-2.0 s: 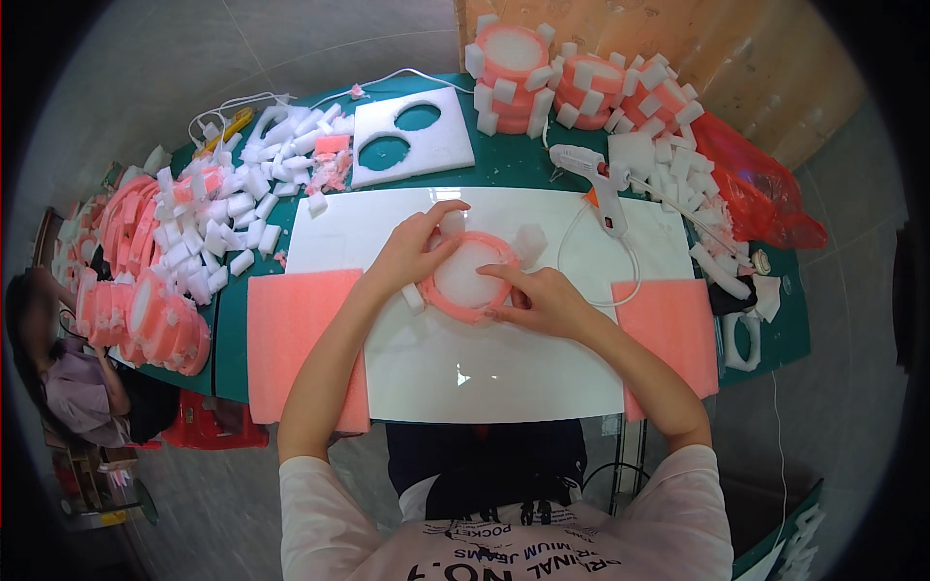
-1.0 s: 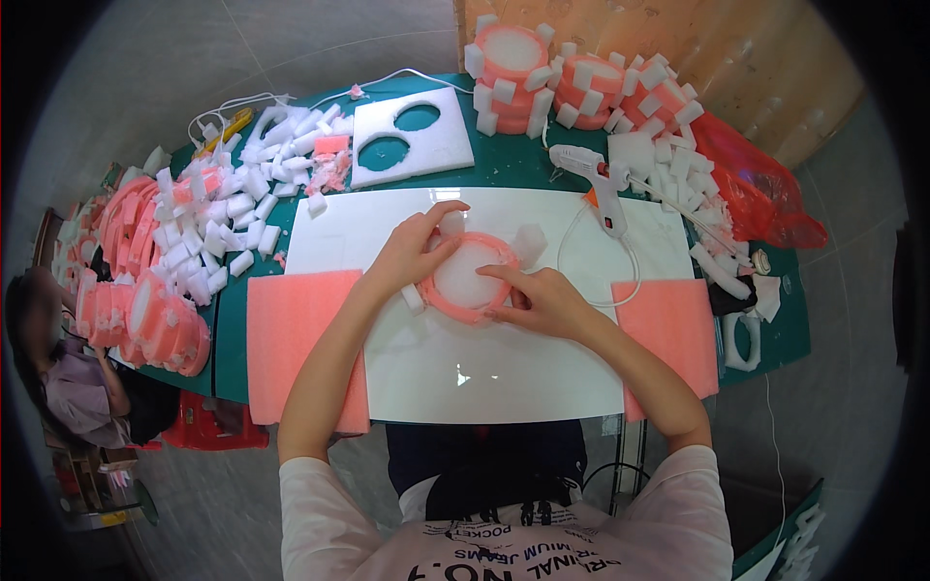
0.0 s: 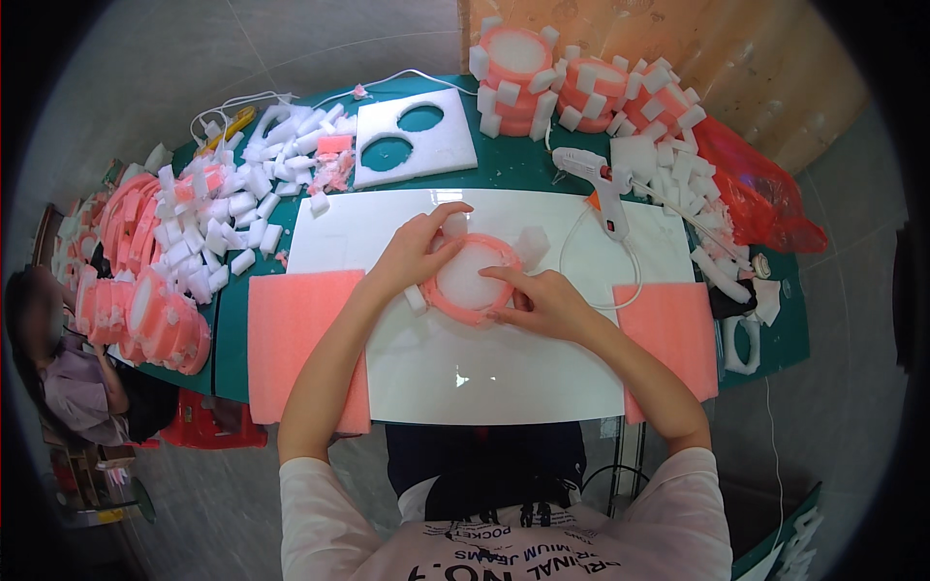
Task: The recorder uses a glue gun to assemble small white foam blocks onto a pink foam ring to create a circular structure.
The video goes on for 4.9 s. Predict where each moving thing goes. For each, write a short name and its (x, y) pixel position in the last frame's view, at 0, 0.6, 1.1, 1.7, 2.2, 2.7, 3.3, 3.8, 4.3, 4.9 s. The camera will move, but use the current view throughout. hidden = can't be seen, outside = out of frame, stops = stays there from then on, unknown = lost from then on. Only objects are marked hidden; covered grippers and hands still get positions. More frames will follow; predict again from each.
white hot glue gun: (599, 174) (599, 174) (599, 174) (599, 174) (599, 174) (599, 174) (599, 174) (599, 175) (633, 156) (621, 229)

